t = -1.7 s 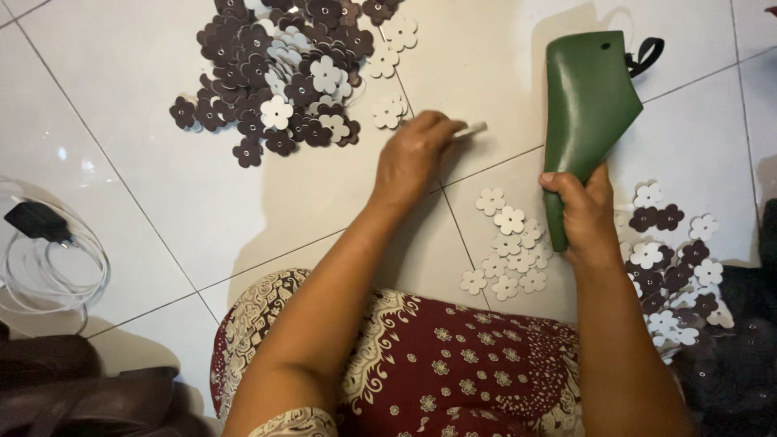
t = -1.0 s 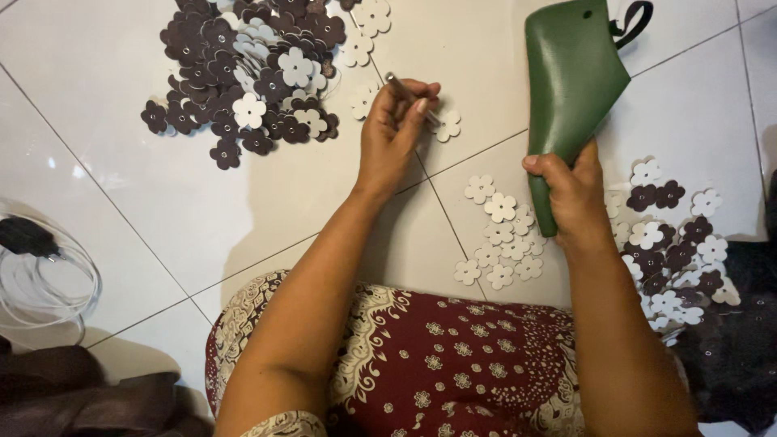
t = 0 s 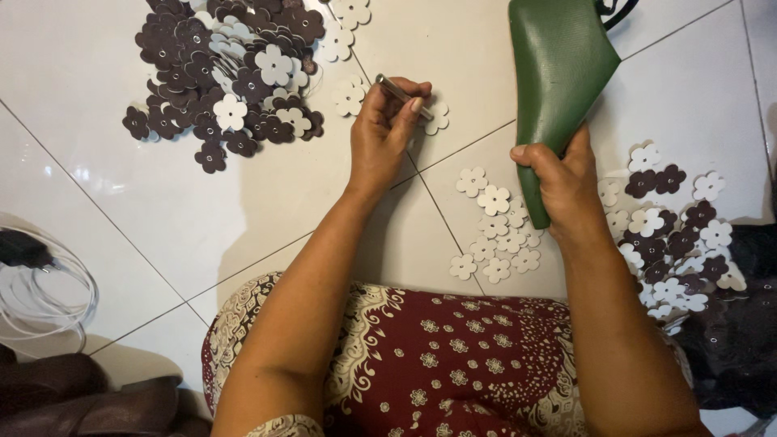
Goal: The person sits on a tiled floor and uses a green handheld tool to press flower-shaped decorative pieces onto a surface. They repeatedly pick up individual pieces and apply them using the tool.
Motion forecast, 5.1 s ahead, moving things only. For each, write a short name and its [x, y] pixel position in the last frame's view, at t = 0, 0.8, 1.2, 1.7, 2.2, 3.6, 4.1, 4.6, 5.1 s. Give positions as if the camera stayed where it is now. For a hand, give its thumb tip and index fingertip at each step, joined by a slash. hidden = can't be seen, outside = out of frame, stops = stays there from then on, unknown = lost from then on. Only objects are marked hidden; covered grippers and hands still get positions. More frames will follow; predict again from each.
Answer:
green shoe last: [559, 80] [605, 96] [504, 105] [514, 95] [548, 74] [559, 76] [556, 76] [551, 77] [547, 78]
metal punch rod: [404, 97] [449, 107] [449, 104] [444, 100] [411, 97] [417, 110] [384, 65] [411, 98] [412, 101]
white and brown flower cutout: [351, 95] [351, 95] [351, 95] [351, 95] [351, 95] [440, 128] stops
left hand: [421, 95]/[421, 81] [438, 125]/[443, 101] [440, 121]/[441, 96] [436, 115]/[439, 92] [413, 101]/[410, 86] [438, 121]/[423, 119] [399, 67]/[397, 41] [433, 97]/[420, 75] [435, 100]/[419, 83]
right hand: [521, 150]/[545, 109] [512, 195]/[548, 142] [497, 198]/[551, 109] [495, 195]/[533, 123] [516, 154]/[544, 110] [524, 152]/[551, 104] [523, 152]/[548, 100] [518, 154]/[549, 104] [514, 156]/[553, 100]

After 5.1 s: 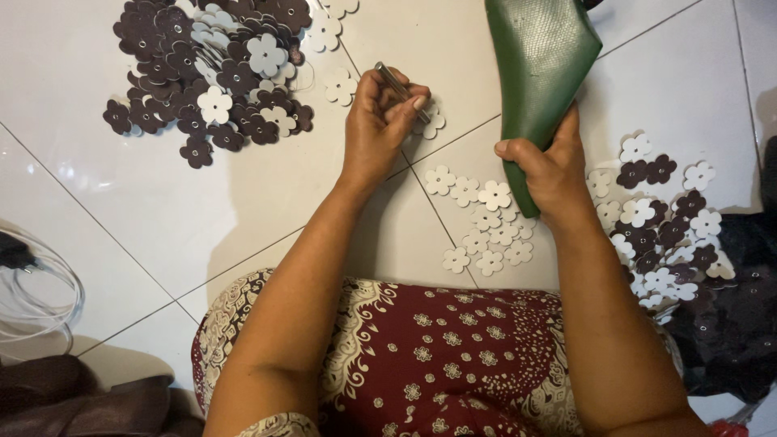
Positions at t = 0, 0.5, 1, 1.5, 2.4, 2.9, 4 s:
green shoe last: [538, 67] [539, 69] [539, 70] [538, 71] [480, 119] [475, 109] [574, 50]
metal punch rod: [402, 91] [404, 93] [406, 93] [421, 100] hidden hidden [453, 141]
white and brown flower cutout: [430, 119] [430, 119] [430, 119] hidden hidden hidden [472, 178]
left hand: [426, 90]/[409, 72] [427, 93]/[411, 76] [428, 95]/[416, 75] [433, 116]/[430, 92] [430, 130]/[437, 107] [432, 130]/[432, 104] [461, 164]/[447, 154]
right hand: [506, 146]/[544, 89] [506, 146]/[541, 89] [506, 146]/[543, 91] [504, 146]/[543, 89] [499, 206]/[532, 105] [486, 206]/[521, 117] [541, 128]/[548, 100]

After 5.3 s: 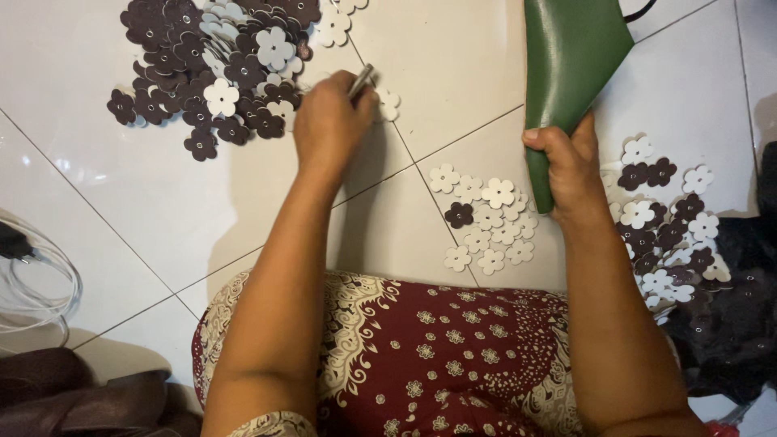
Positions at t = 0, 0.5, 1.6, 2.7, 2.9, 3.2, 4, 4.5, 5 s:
green shoe last: [569, 63] [569, 64] [565, 69] [547, 70] [622, 97] [498, 96] [550, 66] [562, 56] [566, 51]
metal punch rod: [359, 84] [385, 58] [400, 79] [443, 99] [444, 97] [425, 90] [373, 70] [428, 101] [448, 106]
white flower cutout: [385, 104] [428, 111] [428, 111] [428, 111] [428, 111] [428, 111] [428, 111] [436, 115] [457, 222]
left hand: [370, 96]/[358, 96] [395, 62]/[396, 33] [411, 76]/[404, 50] [437, 113]/[441, 90] [434, 116]/[440, 93] [433, 118]/[440, 88] [391, 76]/[396, 57] [439, 122]/[425, 107] [461, 132]/[449, 111]
right hand: [536, 134]/[547, 96] [534, 137]/[548, 93] [530, 138]/[549, 87] [505, 165]/[552, 99] [513, 205]/[561, 121] [496, 194]/[542, 102] [521, 149]/[544, 104] [531, 138]/[550, 87] [534, 136]/[551, 85]

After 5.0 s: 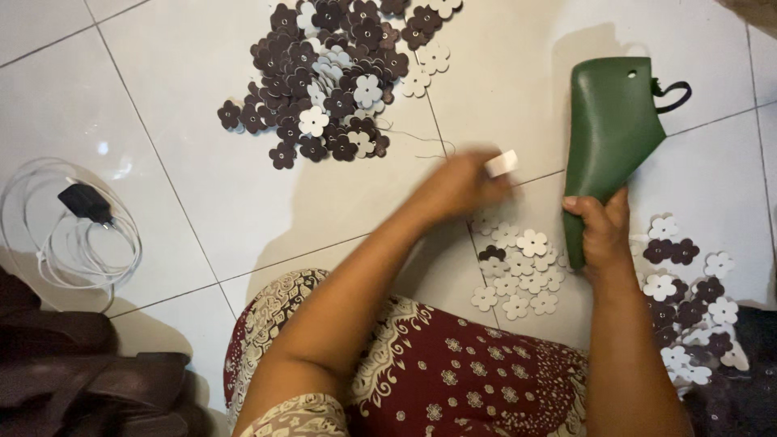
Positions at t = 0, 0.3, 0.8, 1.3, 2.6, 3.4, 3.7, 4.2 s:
green shoe last: [609, 136] [605, 138] [601, 147] [598, 143] [591, 146] [586, 147] stops
metal punch rod: [500, 164] [339, 71] [355, 86] [367, 97] [463, 146] [459, 140] stops
left hand: [509, 188]/[500, 168] [362, 92]/[338, 75] [377, 106]/[356, 91] [384, 130]/[363, 100] [481, 158]/[467, 149] [475, 148]/[463, 142] [472, 128]/[472, 104] [476, 127]/[469, 109]
right hand: [574, 201]/[592, 161] [568, 202]/[589, 162] [564, 206]/[587, 169] [561, 205]/[587, 164] [555, 206]/[583, 167] stops

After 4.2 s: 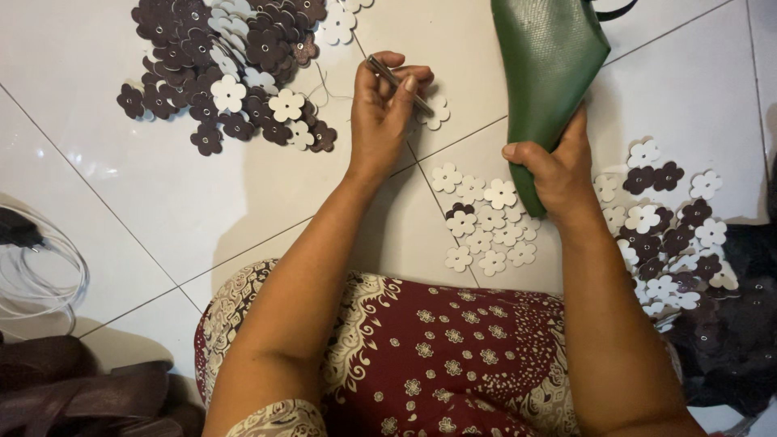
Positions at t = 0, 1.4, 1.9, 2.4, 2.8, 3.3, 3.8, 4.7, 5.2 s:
green shoe last: [545, 70] [545, 73] [484, 121] [503, 100] [569, 70] [578, 61] [576, 64] [561, 72] [560, 70]
metal punch rod: [399, 85] [443, 109] [425, 92] [405, 73] [389, 58] [460, 151] [332, 42] [417, 87] [423, 90]
left hand: [416, 66]/[405, 45] [445, 118]/[449, 103] [441, 121]/[448, 96] [447, 116]/[454, 95] [406, 73]/[416, 58] [461, 162]/[459, 144] [344, 37]/[342, 10] [427, 71]/[427, 58] [436, 78]/[434, 63]
right hand: [513, 149]/[550, 87] [511, 150]/[545, 101] [501, 210]/[542, 112] [496, 204]/[539, 119] [535, 152]/[554, 110] [544, 135]/[558, 94] [541, 135]/[556, 92] [525, 143]/[555, 95] [523, 143]/[554, 93]

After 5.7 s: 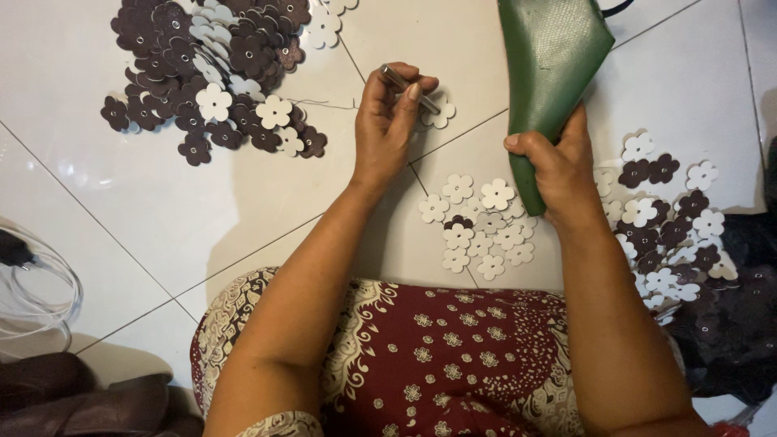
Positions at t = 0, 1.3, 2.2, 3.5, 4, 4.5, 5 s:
green shoe last: [550, 66] [549, 67] [550, 67] [522, 89] [558, 83] [567, 72] [566, 74]
metal punch rod: [410, 89] [416, 92] [421, 94] [461, 102] [431, 77] [428, 90] [440, 104]
white flower cutout: [438, 110] [438, 110] [438, 110] hidden hidden [440, 111] [467, 131]
left hand: [421, 76]/[420, 61] [429, 84]/[430, 67] [436, 92]/[437, 71] [454, 119]/[463, 89] [434, 97]/[437, 73] [440, 120]/[425, 88] [468, 135]/[451, 121]
right hand: [516, 140]/[546, 87] [514, 141]/[545, 89] [513, 141]/[545, 89] [506, 191]/[548, 113] [520, 181]/[531, 115] [570, 122]/[523, 105] [587, 112]/[525, 106]

